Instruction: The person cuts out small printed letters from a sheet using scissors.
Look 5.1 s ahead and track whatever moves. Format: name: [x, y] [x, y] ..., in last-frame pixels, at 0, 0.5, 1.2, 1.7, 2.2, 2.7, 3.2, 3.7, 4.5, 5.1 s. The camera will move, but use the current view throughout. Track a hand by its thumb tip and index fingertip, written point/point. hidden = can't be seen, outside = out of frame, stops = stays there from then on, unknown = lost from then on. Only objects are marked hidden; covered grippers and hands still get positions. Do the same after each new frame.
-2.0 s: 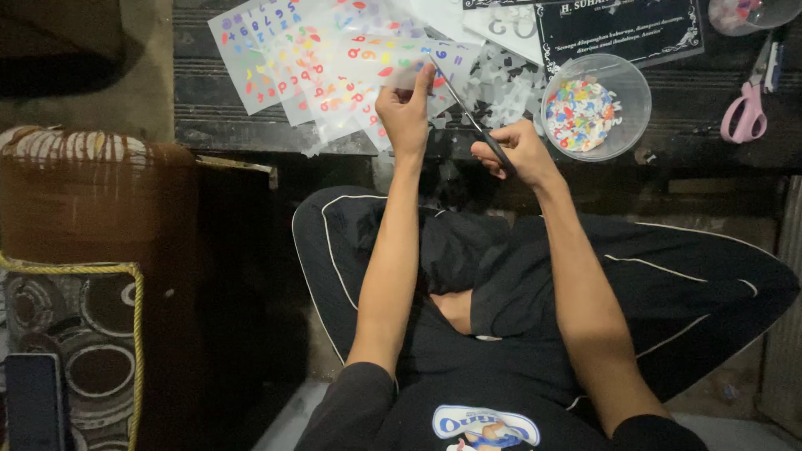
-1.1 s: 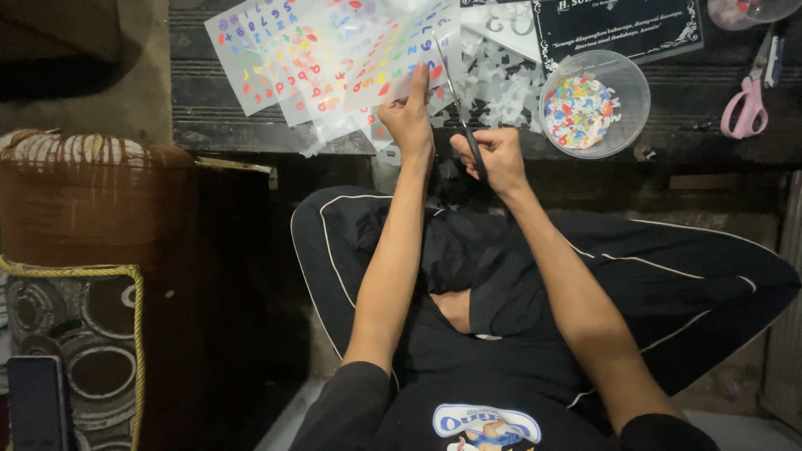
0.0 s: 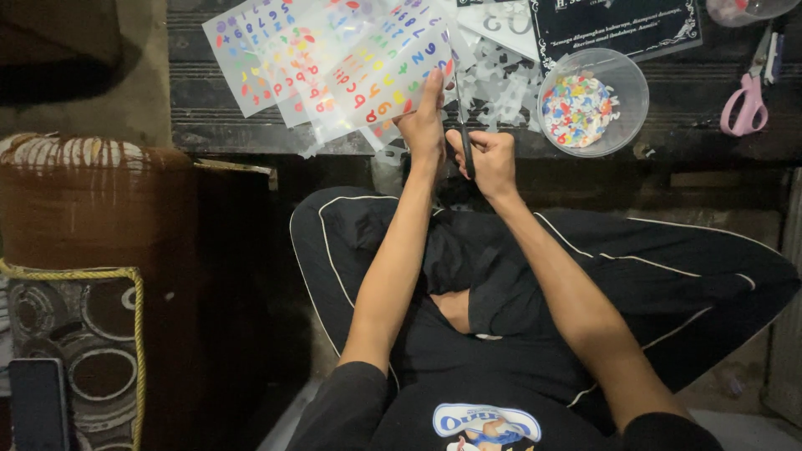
black-handled scissors: [461, 116] [458, 114] [476, 106] [469, 113] [479, 117] [491, 123] [491, 123] [488, 128] [560, 77] [544, 74]
translucent sheet of colorful letters and numbers: [388, 65] [393, 56] [402, 58] [419, 51] [410, 65] [395, 63] [415, 73] [423, 69] [476, 62] [475, 84]
left hand: [437, 73]/[419, 70] [409, 67]/[413, 70] [438, 70]/[439, 75] [444, 77]/[440, 82] [449, 84]/[444, 94] [457, 96]/[450, 100] [457, 99]/[449, 101] [449, 89]/[443, 92] [495, 97]/[493, 89] [490, 99]/[489, 109]
right hand: [450, 133]/[466, 162] [452, 138]/[457, 156] [476, 123]/[464, 146] [461, 132]/[484, 159] [479, 138]/[489, 158] [494, 145]/[508, 164] [494, 145]/[510, 164] [491, 156]/[498, 170] [506, 94]/[521, 95] [498, 108]/[505, 109]

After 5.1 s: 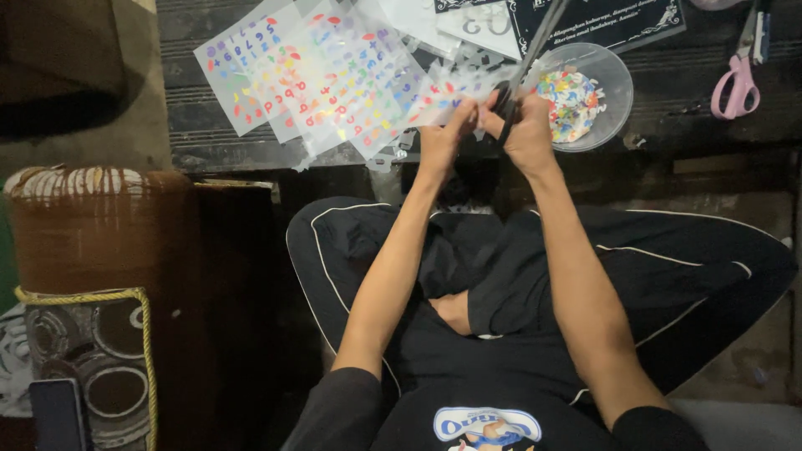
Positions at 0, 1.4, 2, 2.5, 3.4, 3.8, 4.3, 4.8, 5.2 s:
black-handled scissors: [520, 75] [455, 131] [452, 115] [458, 112] [463, 111] [463, 111] [456, 115] [454, 130] [455, 123]
translucent sheet of colorful letters and numbers: [454, 90] [368, 82] [399, 85] [403, 77] [400, 74] [403, 71] [383, 69] [381, 50] [391, 60]
left hand: [469, 103]/[470, 113] [403, 81]/[399, 75] [434, 86]/[420, 77] [428, 88]/[432, 80] [425, 82]/[436, 83] [421, 83]/[424, 86] [404, 81]/[388, 70] [383, 77]/[357, 75] [399, 73]/[401, 71]
right hand: [478, 112]/[485, 112] [455, 160]/[479, 179] [447, 134]/[453, 157] [451, 130]/[457, 155] [455, 124]/[464, 152] [455, 126]/[466, 152] [449, 135]/[471, 160] [447, 149]/[476, 166] [448, 145]/[474, 163]

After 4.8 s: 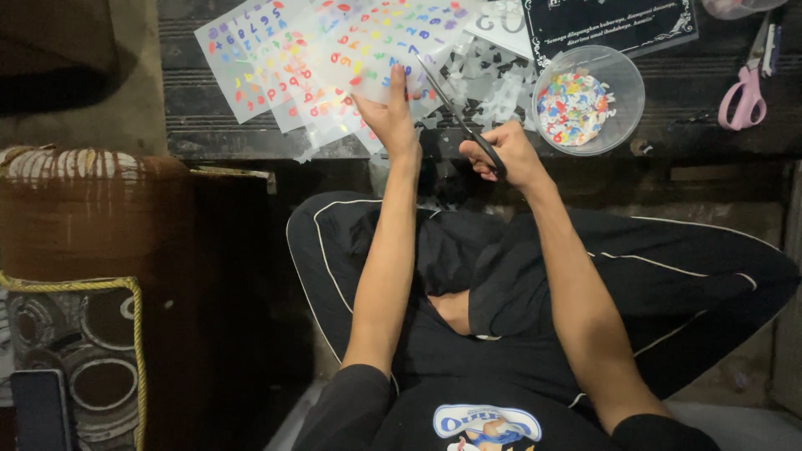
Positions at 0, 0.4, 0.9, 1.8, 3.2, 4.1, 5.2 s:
translucent sheet of colorful letters and numbers: [395, 40] [404, 51] [404, 46] [440, 47] [459, 75] [460, 74] [468, 70]
left hand: [396, 68]/[368, 65] [413, 65]/[414, 63] [419, 68]/[419, 61] [431, 73]/[433, 72] [421, 73]/[400, 50] [429, 78]/[410, 47] [432, 81]/[428, 67]

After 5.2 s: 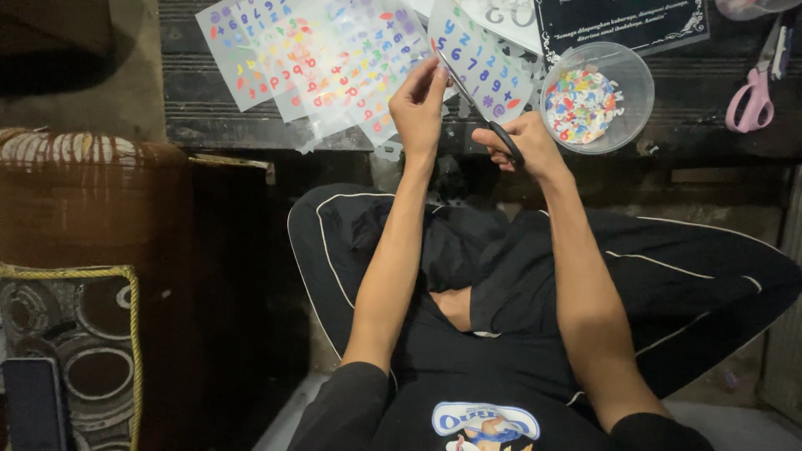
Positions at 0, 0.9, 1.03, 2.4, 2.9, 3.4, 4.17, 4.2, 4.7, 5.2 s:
translucent sheet of colorful letters and numbers: [479, 63] [485, 70] [486, 70] [476, 70] [461, 34] [466, 39] [458, 28] stops
left hand: [441, 72]/[438, 58] [448, 82]/[416, 78] [449, 83]/[417, 79] [430, 68]/[430, 88] [441, 70]/[445, 74] [447, 78]/[449, 83] [447, 72]/[450, 84] [447, 72]/[450, 83] [457, 72]/[458, 81] [450, 72]/[450, 79]
right hand: [472, 133]/[507, 154] [483, 135]/[520, 153] [485, 136]/[526, 150] [477, 154]/[516, 170] [473, 146]/[511, 155] [468, 139]/[500, 155] [470, 140]/[507, 150] [470, 142]/[503, 153] [481, 137]/[508, 147] [478, 146]/[502, 152]

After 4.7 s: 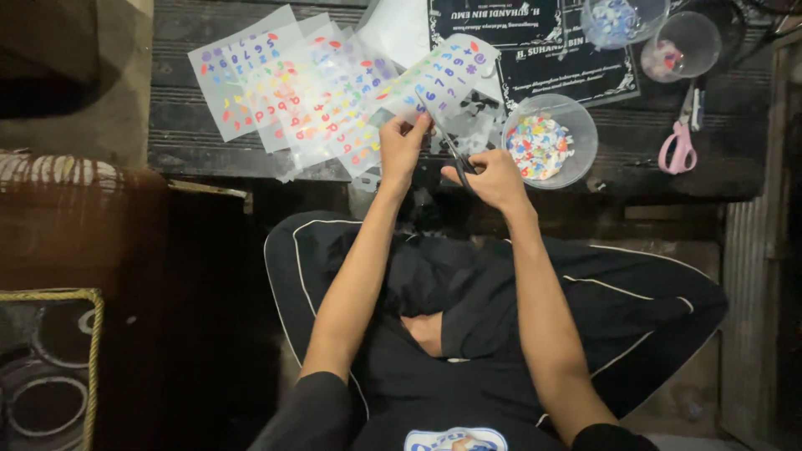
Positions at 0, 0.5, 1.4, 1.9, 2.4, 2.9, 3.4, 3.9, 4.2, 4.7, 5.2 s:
translucent sheet of colorful letters and numbers: [434, 81] [433, 79] [435, 79] [434, 75] [435, 77] [433, 81] [435, 79] [427, 86] [409, 82] [409, 81] [418, 79]

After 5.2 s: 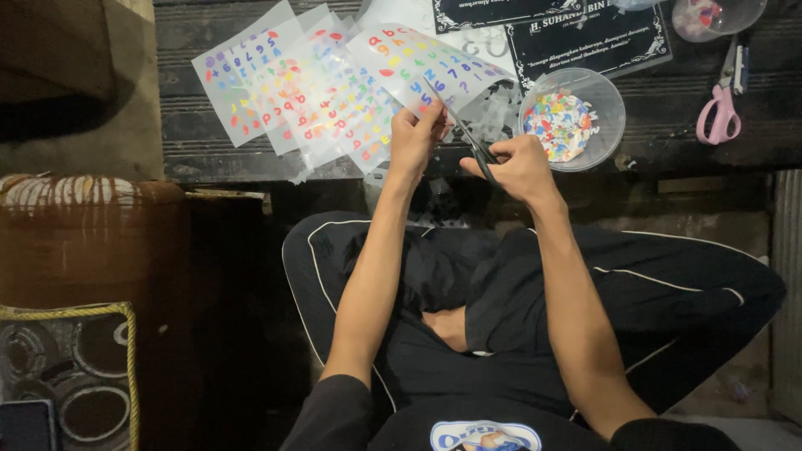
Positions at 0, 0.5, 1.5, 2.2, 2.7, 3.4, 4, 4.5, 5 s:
black-handled scissors: [471, 138] [470, 140] [466, 137] [500, 150] [481, 145] [475, 138] [458, 139] [459, 144] [538, 100]
left hand: [440, 101]/[444, 113] [443, 101]/[446, 112] [439, 100]/[441, 114] [428, 95]/[426, 117] [440, 102]/[434, 122] [446, 103]/[446, 120] [437, 100]/[437, 121] [423, 97]/[419, 122] [465, 110]/[468, 119]
right hand: [465, 165]/[494, 176] [464, 167]/[488, 177] [458, 170]/[490, 172] [499, 186]/[500, 187] [471, 175]/[513, 176] [464, 165]/[516, 167] [445, 160]/[493, 171] [449, 177]/[480, 179] [481, 125]/[497, 116]

